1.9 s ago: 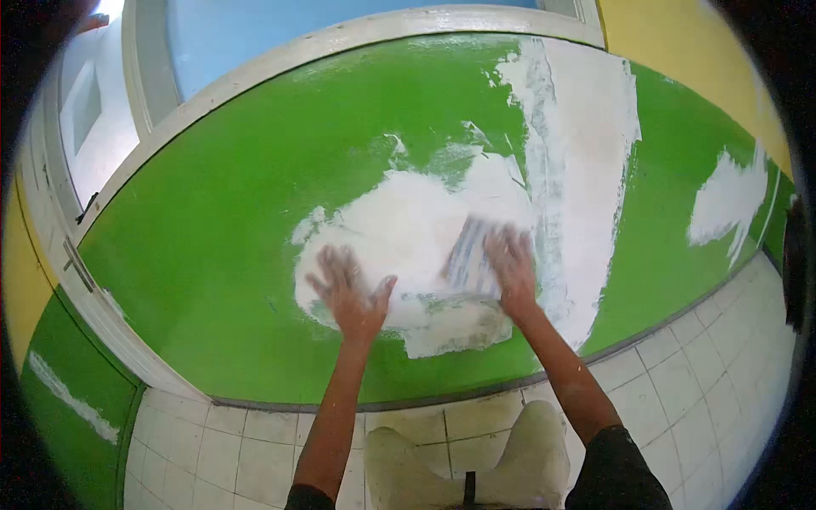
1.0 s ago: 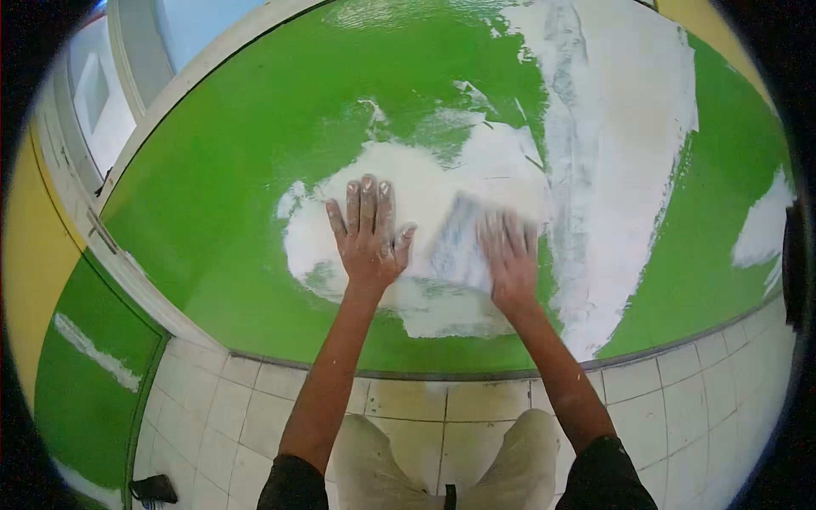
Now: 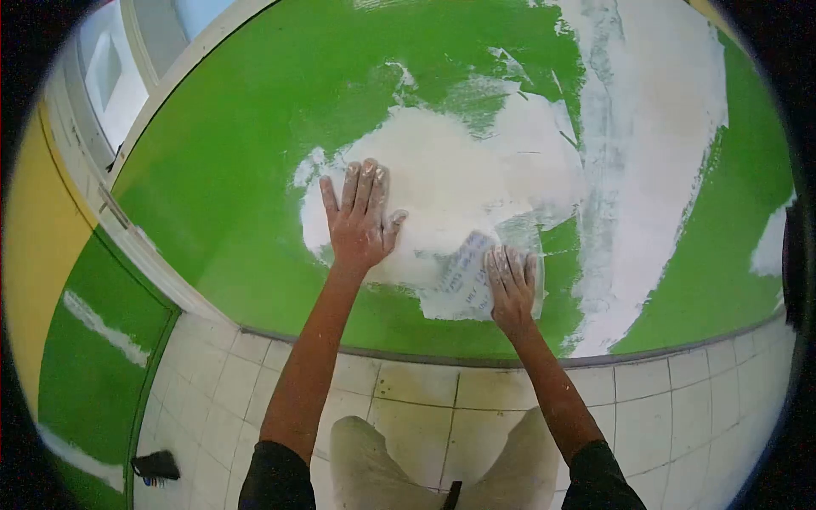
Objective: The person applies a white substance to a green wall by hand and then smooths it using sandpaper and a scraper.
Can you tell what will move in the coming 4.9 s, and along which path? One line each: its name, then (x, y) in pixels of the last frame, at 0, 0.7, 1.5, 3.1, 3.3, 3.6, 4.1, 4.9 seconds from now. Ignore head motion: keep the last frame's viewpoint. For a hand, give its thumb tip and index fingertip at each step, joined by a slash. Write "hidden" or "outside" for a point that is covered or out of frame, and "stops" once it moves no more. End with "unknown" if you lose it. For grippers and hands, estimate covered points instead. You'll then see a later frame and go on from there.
reddish-brown sandpaper sheet with printed backing: (487, 275) (466, 192) (476, 186) (501, 370) (513, 365) (537, 354) (462, 331) (361, 184)
right hand: (495, 278)/(488, 254) (463, 210)/(491, 174) (451, 207)/(500, 165) (499, 424)/(501, 416) (506, 422)/(507, 416) (508, 409)/(513, 402) (480, 353)/(481, 348) (496, 375)/(511, 359)

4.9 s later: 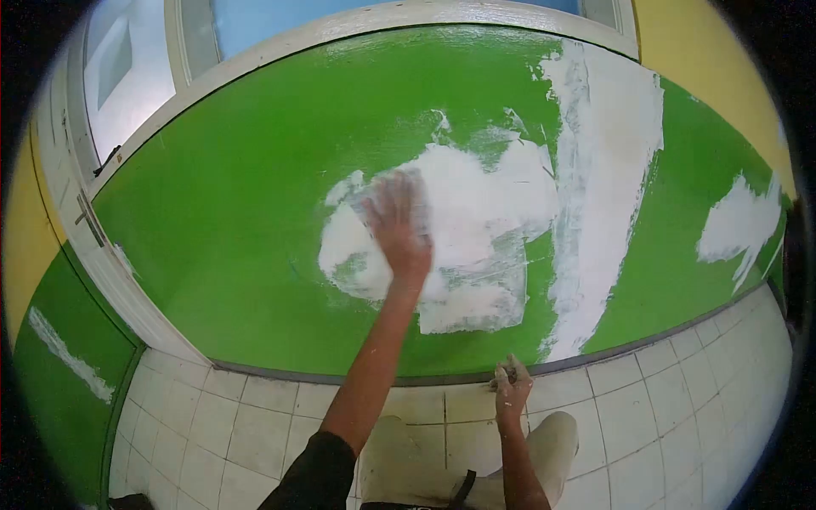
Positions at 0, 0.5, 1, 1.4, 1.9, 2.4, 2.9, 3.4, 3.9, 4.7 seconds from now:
reddish-brown sandpaper sheet with printed backing: (393, 204) (404, 223) (459, 328) (435, 337) (437, 363) (438, 353) (471, 362) (477, 359) (491, 320) (546, 168)
left hand: (416, 222)/(406, 192) (404, 225)/(396, 200) (447, 306)/(461, 309) (429, 323)/(440, 325) (434, 366)/(432, 336) (439, 364)/(436, 344) (448, 367)/(447, 327) (466, 341)/(467, 324) (467, 301)/(467, 286) (444, 140)/(440, 101)
right hand: (498, 368)/(508, 354) (503, 387)/(508, 375) (471, 356)/(469, 313) (435, 351)/(451, 324) (428, 365)/(449, 325) (429, 370)/(454, 336) (472, 364)/(470, 346) (480, 362)/(471, 344) (507, 309)/(487, 301) (529, 176)/(547, 153)

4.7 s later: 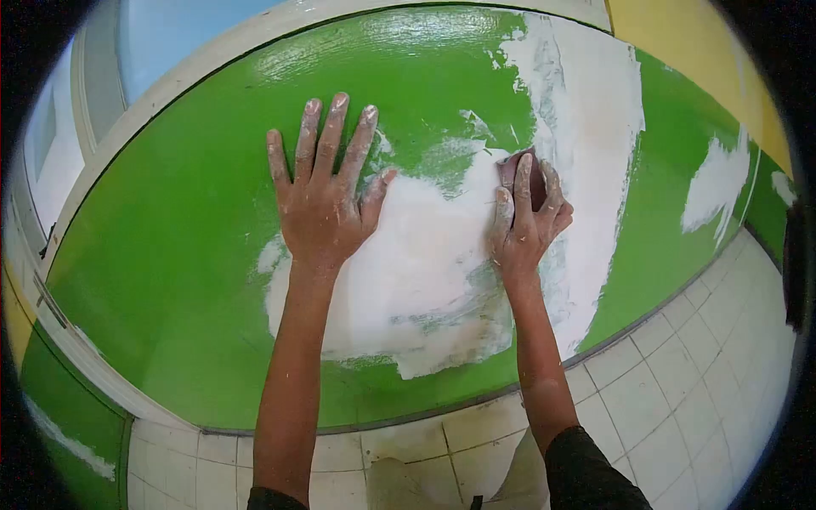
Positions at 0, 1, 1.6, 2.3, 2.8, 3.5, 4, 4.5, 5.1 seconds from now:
reddish-brown sandpaper sheet with printed backing: (523, 180) (508, 170) (479, 178) (528, 136) (456, 234) (457, 245) (536, 179) (489, 244) (508, 203)
right hand: (502, 192)/(522, 161) (490, 180)/(496, 142) (477, 194)/(475, 170) (505, 152)/(510, 119) (455, 258)/(447, 237) (472, 246)/(465, 227) (511, 215)/(505, 194) (498, 249)/(496, 233) (502, 226)/(499, 195)

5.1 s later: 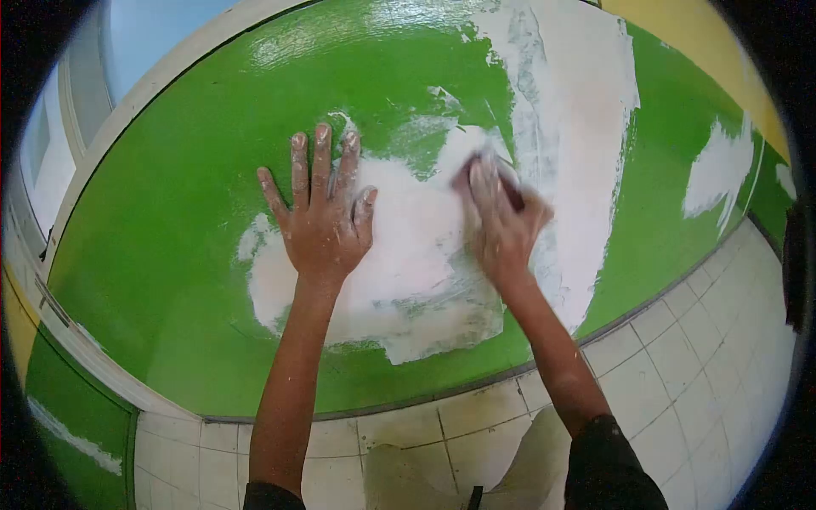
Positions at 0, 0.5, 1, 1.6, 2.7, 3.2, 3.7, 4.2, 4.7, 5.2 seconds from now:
reddish-brown sandpaper sheet with printed backing: (487, 182) (478, 211) (470, 178) (460, 158) (466, 172) (459, 217) (521, 144) (511, 207) (514, 206) (508, 161)
right hand: (482, 206)/(477, 174) (467, 222)/(469, 193) (465, 207)/(461, 173) (459, 198)/(450, 166) (454, 211)/(448, 184) (463, 226)/(448, 207) (502, 182)/(501, 150) (502, 212)/(500, 180) (504, 211)/(505, 184) (504, 183)/(500, 150)

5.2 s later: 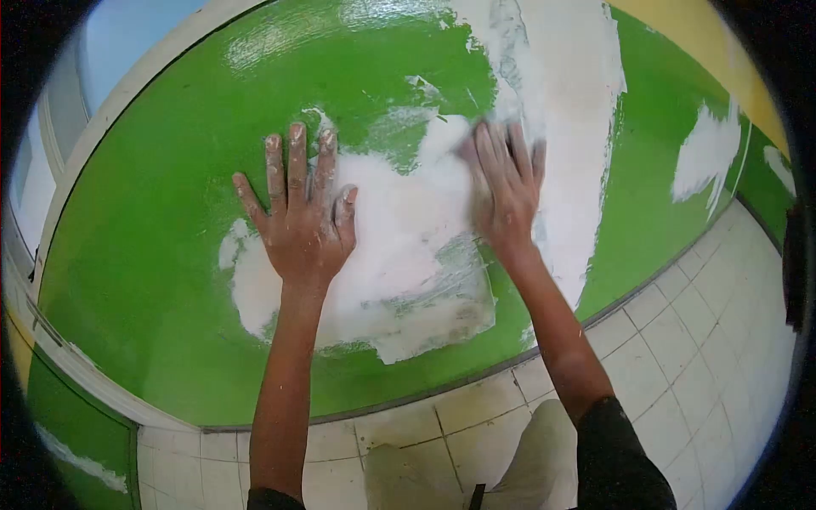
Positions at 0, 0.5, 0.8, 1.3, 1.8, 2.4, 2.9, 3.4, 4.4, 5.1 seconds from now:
reddish-brown sandpaper sheet with printed backing: (493, 150) (513, 161) (506, 203) (449, 210) (404, 294) (480, 205) (397, 226) (350, 286) (332, 247) (387, 279)
right hand: (490, 173)/(484, 139) (497, 182)/(505, 149) (489, 215)/(499, 188) (435, 231)/(436, 204) (413, 301)/(401, 289) (448, 241)/(446, 217) (393, 261)/(395, 229) (362, 287)/(342, 274) (347, 275)/(325, 254) (388, 287)/(366, 272)

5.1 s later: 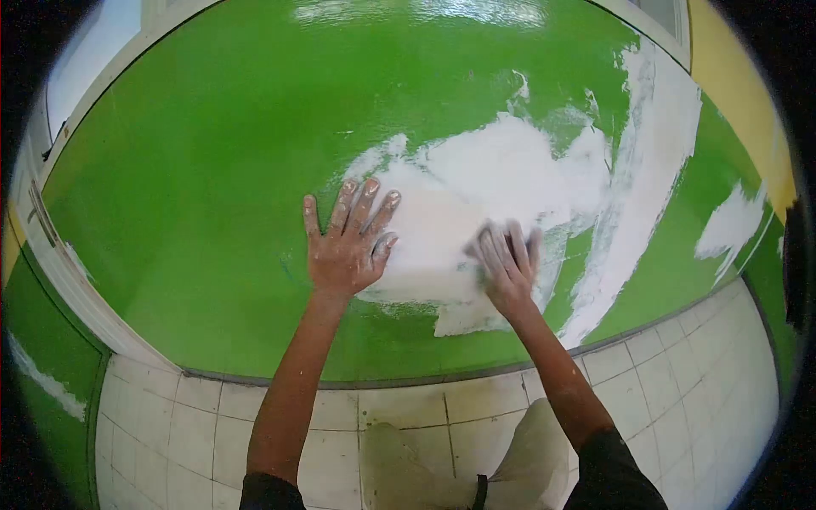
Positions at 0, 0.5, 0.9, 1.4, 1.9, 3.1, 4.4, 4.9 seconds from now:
reddish-brown sandpaper sheet with printed backing: (495, 246) (451, 185) (542, 181) (450, 209) (412, 254) (456, 169) (492, 256) (462, 204)
left hand: (388, 235)/(392, 196) (388, 236)/(389, 196) (387, 235)/(384, 196) (379, 233)/(377, 196) (364, 262)/(353, 228) (361, 308)/(336, 271) (428, 244)/(402, 200) unknown
right hand: (489, 255)/(481, 233) (462, 227)/(450, 196) (515, 213)/(530, 186) (450, 243)/(450, 217) (429, 265)/(414, 246) (446, 209)/(448, 183) (485, 265)/(475, 242) (473, 238)/(464, 210)

